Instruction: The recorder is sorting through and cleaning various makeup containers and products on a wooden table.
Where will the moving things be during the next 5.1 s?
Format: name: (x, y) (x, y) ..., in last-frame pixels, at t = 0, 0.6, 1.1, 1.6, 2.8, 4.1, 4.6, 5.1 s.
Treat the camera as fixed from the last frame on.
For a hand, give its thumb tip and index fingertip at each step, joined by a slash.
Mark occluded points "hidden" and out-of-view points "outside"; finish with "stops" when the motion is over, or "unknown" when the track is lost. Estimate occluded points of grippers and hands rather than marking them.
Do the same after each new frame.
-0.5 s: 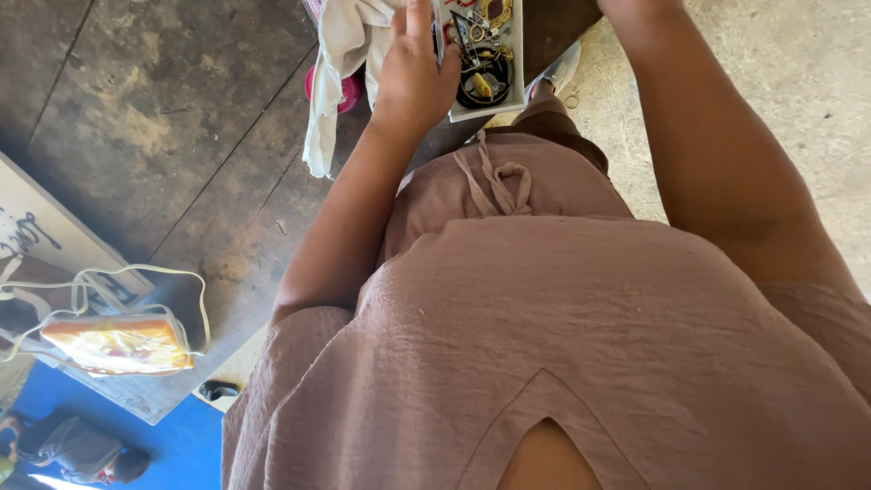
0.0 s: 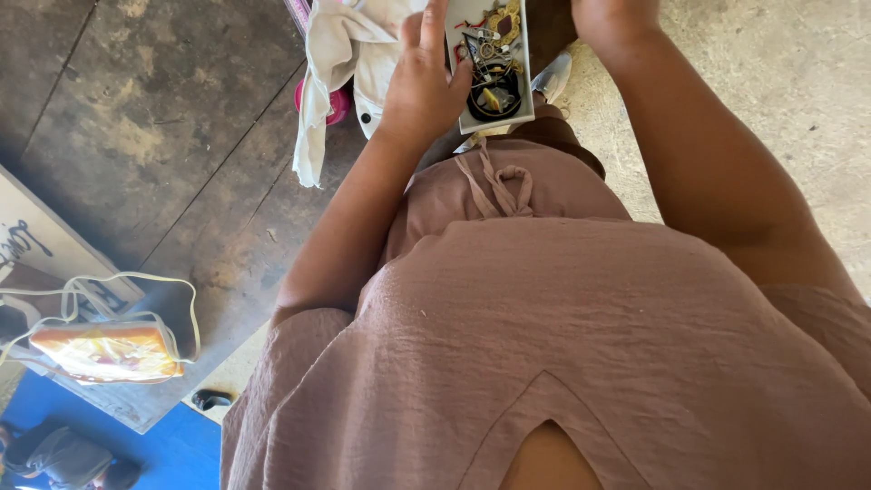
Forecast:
white drawer tray of jewelry: (491, 63) (455, 152) (455, 152) (455, 152) (455, 152) (481, 66) (488, 64) (534, 46)
small red oval piece: hidden (513, 6) (555, 54) (553, 66) (547, 94) hidden hidden hidden
left hand: (464, 65)/outside (483, 28)/(500, 15) (498, 90)/(494, 73) (497, 113)/(474, 101) (494, 124)/(462, 110) (497, 49)/(476, 5) (464, 87)/(459, 55) (505, 58)/(499, 19)

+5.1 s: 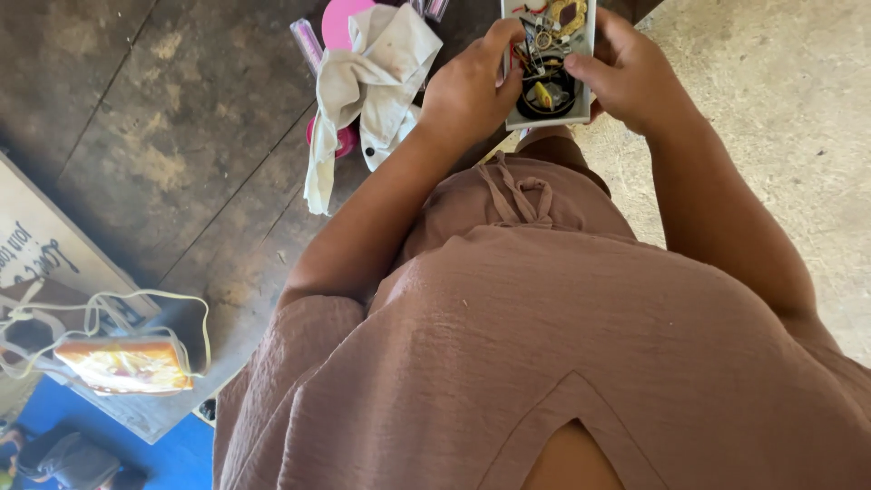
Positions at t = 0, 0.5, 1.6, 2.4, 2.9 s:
white drawer tray of jewelry: (550, 57) (564, 56) (546, 14) hidden hidden
left hand: (521, 68)/(518, 31) (569, 30)/outside unknown
right hand: (570, 60)/(578, 12) (585, 34)/(567, 15) (557, 59)/(542, 21) (562, 30)/(569, 25) unknown

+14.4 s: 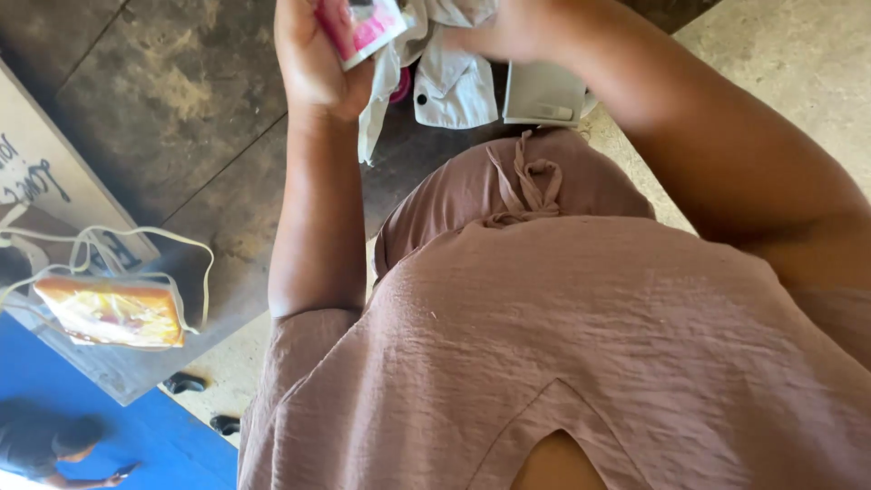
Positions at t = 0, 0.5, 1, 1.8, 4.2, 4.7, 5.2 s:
white cloth with black snaps: (438, 61) (495, 50) (541, 40) (455, 43) (360, 19) stops
bunch of pink and white sachets: (359, 24) (389, 46) (482, 59) (512, 77) (482, 41) (500, 40) (518, 37)
small white packet with purple print: hidden hidden hidden hidden (540, 29) (562, 41) (578, 49)
left hand: outside/(323, 16) (353, 2)/outside (473, 48)/(501, 41) (498, 80)/(501, 84) (457, 11)/(477, 4) (479, 4)/(496, 2) outside/(529, 2)

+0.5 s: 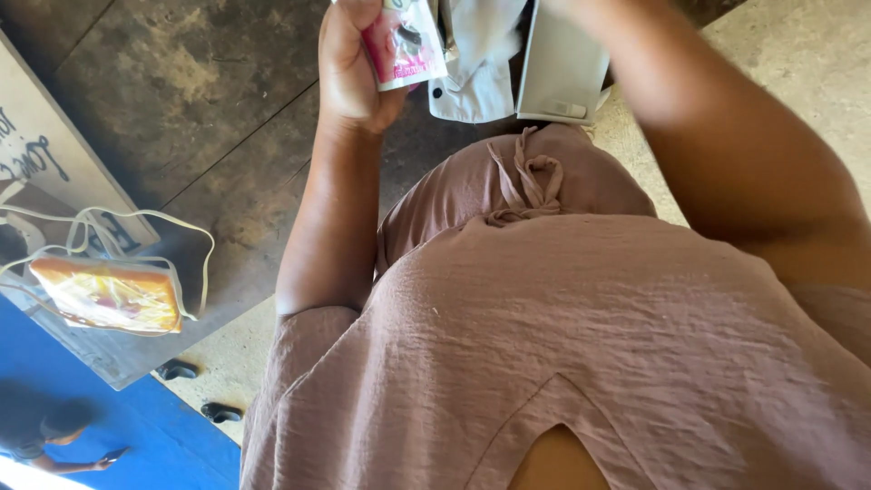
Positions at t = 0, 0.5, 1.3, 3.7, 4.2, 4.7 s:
white cloth with black snaps: (509, 48) (554, 40) (470, 40) (373, 13) stops
bunch of pink and white sachets: (404, 41) (497, 57) (525, 76) (498, 39) (516, 38) (534, 36)
small white packet with purple print: hidden hidden hidden (558, 29) (577, 41) (592, 50)
left hand: outside (489, 46)/(516, 39) (512, 79)/(515, 83) (474, 7)/(494, 1) (495, 0)/outside outside/(547, 0)

